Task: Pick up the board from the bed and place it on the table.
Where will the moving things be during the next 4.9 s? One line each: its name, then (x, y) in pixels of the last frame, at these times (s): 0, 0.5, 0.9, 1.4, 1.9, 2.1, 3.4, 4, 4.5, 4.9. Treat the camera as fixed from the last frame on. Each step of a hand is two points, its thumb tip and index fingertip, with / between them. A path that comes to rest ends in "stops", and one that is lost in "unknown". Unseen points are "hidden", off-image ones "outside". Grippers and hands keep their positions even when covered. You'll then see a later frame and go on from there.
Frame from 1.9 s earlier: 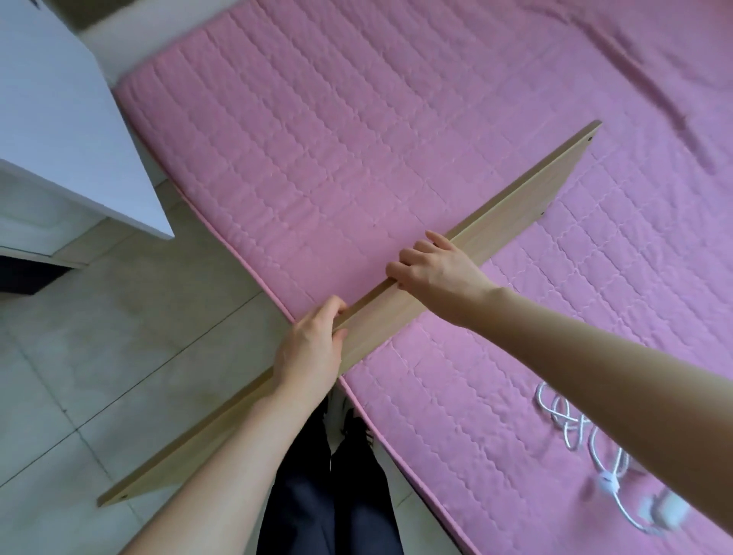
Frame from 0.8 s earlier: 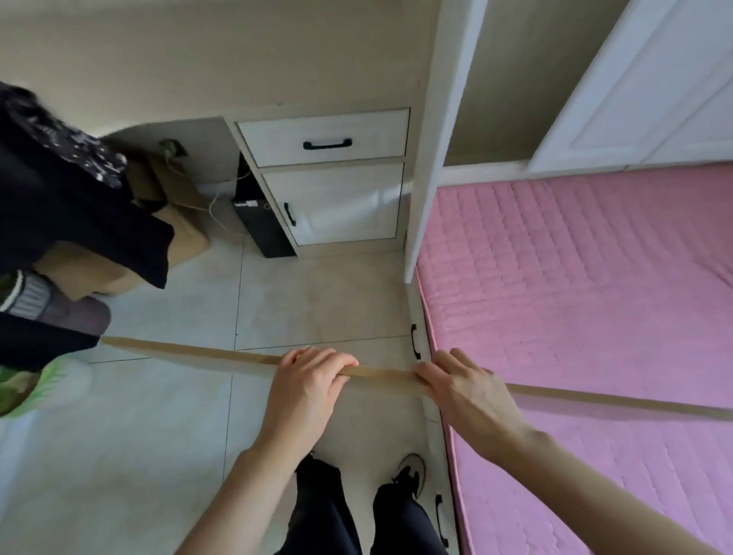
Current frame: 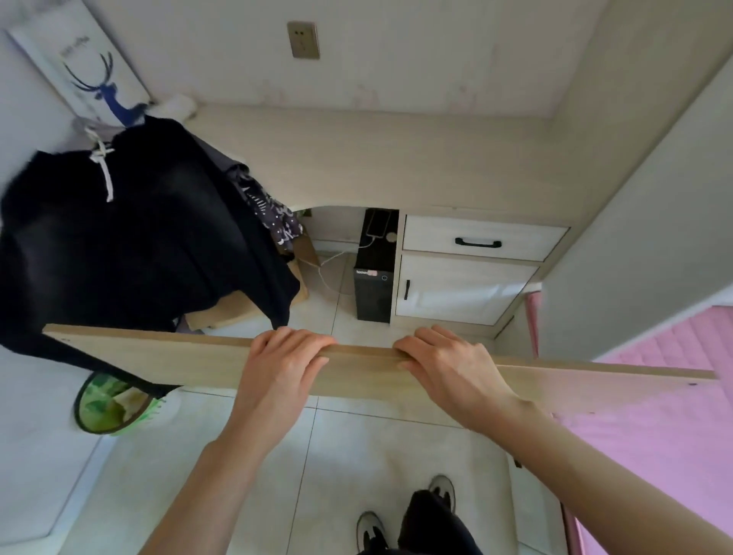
long wooden board: (366, 372) (349, 220) (369, 127) (371, 81) (389, 92) (394, 95) (396, 132) (389, 151) stops
left hand: (325, 354)/(334, 344) (314, 210)/(320, 205) (341, 123)/(345, 120) (351, 83)/(356, 73) (373, 90)/(380, 82) (377, 95)/(383, 86) (364, 140)/(359, 125) (357, 152)/(350, 149) (356, 154)/(349, 150) (352, 164)/(346, 153)
right hand: (403, 361)/(398, 353) (377, 213)/(372, 208) (393, 121)/(388, 122) (399, 81)/(399, 81) (416, 84)/(414, 86) (418, 87)/(416, 90) (406, 124)/(416, 117) (400, 145)/(409, 139) (408, 162)/(412, 159) (420, 171)/(427, 167)

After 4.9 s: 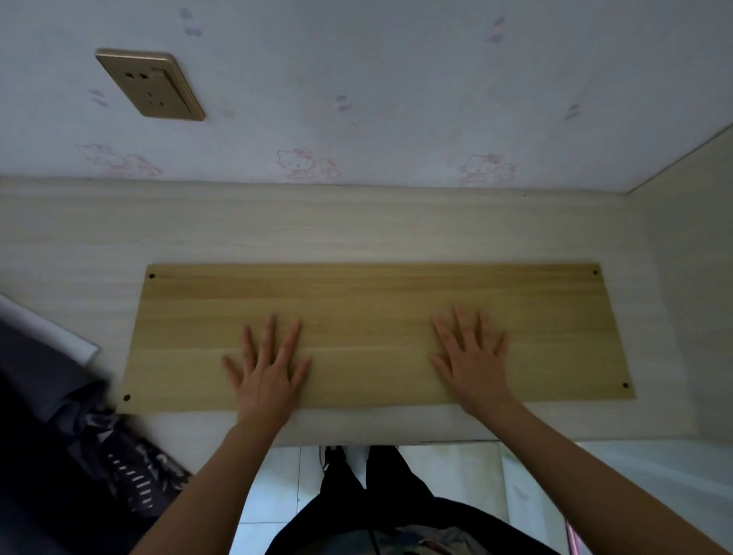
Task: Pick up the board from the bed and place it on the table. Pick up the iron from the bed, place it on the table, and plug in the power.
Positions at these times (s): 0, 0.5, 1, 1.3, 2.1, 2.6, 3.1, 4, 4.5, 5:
long wooden board: (376, 332) (362, 320) (351, 314) (355, 314) (339, 324) (339, 324) (339, 324) hidden hidden hidden
left hand: (308, 358)/(292, 321) (294, 341)/(280, 306) (282, 336)/(270, 300) (285, 335)/(270, 301) (353, 414)/(356, 393) outside/(459, 527) outside outside outside outside
right hand: (430, 355)/(438, 323) (415, 341)/(426, 307) (402, 333)/(414, 298) (404, 334)/(414, 298) (420, 448)/(444, 413) outside outside outside outside outside

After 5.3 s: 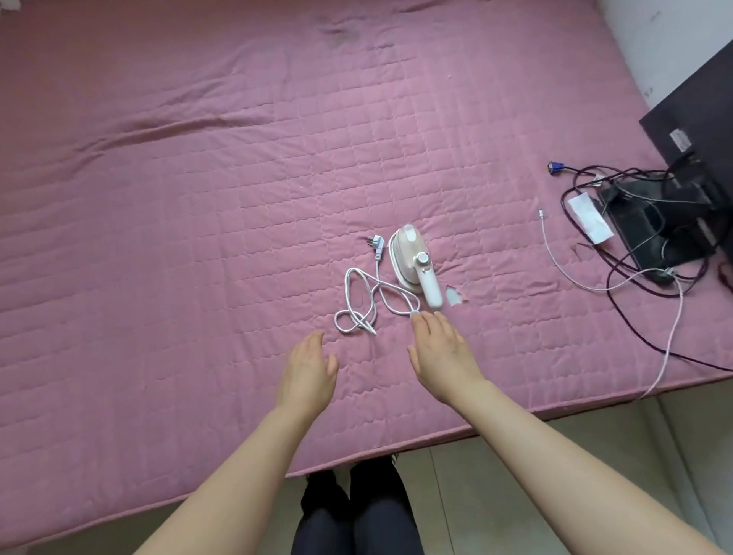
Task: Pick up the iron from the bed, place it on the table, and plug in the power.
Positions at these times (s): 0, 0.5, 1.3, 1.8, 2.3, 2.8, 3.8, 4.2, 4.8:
small white and beige iron: (417, 261) (417, 261) (417, 261) (417, 261) (417, 261) (417, 261) (413, 258) (420, 261) (399, 271)
white oval iron base: (401, 266) (401, 266) (401, 266) (401, 266) (401, 266) (401, 266) (401, 266) (399, 268) (370, 293)
white power cord with plug: (363, 299) (363, 299) (369, 301) (367, 312) (375, 301) (380, 297) (386, 282) (387, 284) (350, 319)
left hand: (329, 353)/(319, 330) (356, 307)/(338, 297) (373, 317)/(353, 305) (366, 307)/(375, 305) (376, 287)/(388, 286) (397, 292)/(393, 293) (395, 277)/(393, 277) (398, 281)/(397, 279) (361, 305)/(359, 306)
right hand: (412, 347)/(419, 316) (394, 315)/(400, 291) (400, 320)/(401, 300) (384, 321)/(394, 292) (390, 321)/(392, 305) (391, 316)/(397, 324) (408, 278)/(422, 281) (420, 286)/(420, 287) (399, 302)/(402, 308)

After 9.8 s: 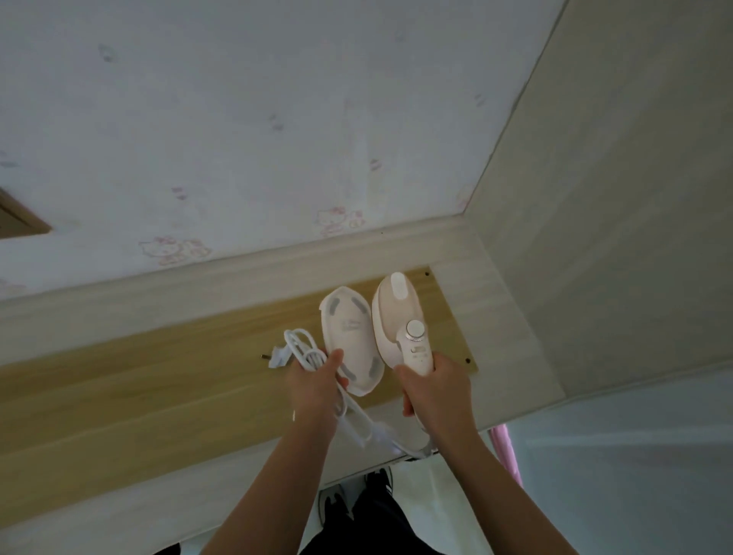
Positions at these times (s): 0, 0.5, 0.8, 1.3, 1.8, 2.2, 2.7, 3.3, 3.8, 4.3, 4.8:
small white and beige iron: (404, 325) (422, 314) (417, 314) (392, 318) (383, 327) (382, 328) (386, 319) stops
white oval iron base: (352, 340) (375, 335) (375, 333) (356, 319) stops
white power cord with plug: (317, 366) (332, 371) (331, 376) (309, 376) (299, 376) (291, 376) (277, 371) (268, 369) (229, 358) (230, 346) (208, 366)
left hand: (339, 351)/(330, 357) (370, 349)/(363, 358) (366, 353)/(357, 361) (342, 351)/(336, 352) (332, 352)/(326, 353) (320, 341)/(311, 340) (298, 337)/(291, 336) (196, 316)/(217, 315) (84, 317)/(93, 311) (45, 341)/(54, 336) outside
right hand: (401, 372)/(407, 377) (423, 351)/(431, 354) (421, 348)/(428, 352) (397, 354)/(405, 357) (386, 361)/(395, 365) (381, 361)/(401, 355) (316, 362)/(322, 349) (309, 356)/(314, 367) (281, 342)/(289, 361) (66, 269)/(75, 294) (6, 274)/(6, 264)

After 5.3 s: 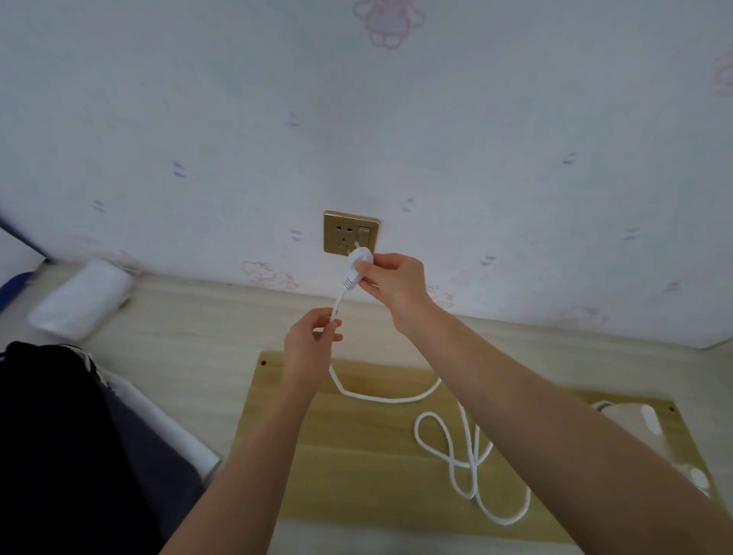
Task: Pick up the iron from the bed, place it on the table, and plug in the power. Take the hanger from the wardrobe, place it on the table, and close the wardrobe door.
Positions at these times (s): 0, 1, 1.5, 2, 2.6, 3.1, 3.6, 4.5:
white power cord with plug: (378, 398) (379, 401) (380, 401) (379, 394) (399, 384) stops
left hand: (330, 321)/(337, 311) (338, 273)/(333, 258) (338, 259)/(336, 253) (328, 255)/(331, 248) (327, 263)/(327, 260) (397, 378)/(391, 363) outside/(530, 529) outside
right hand: (355, 267)/(362, 262) (346, 264)/(348, 257) (352, 254)/(352, 250) (348, 252)/(352, 250) (354, 256)/(360, 251) (465, 395)/(464, 365) outside/(598, 540) outside

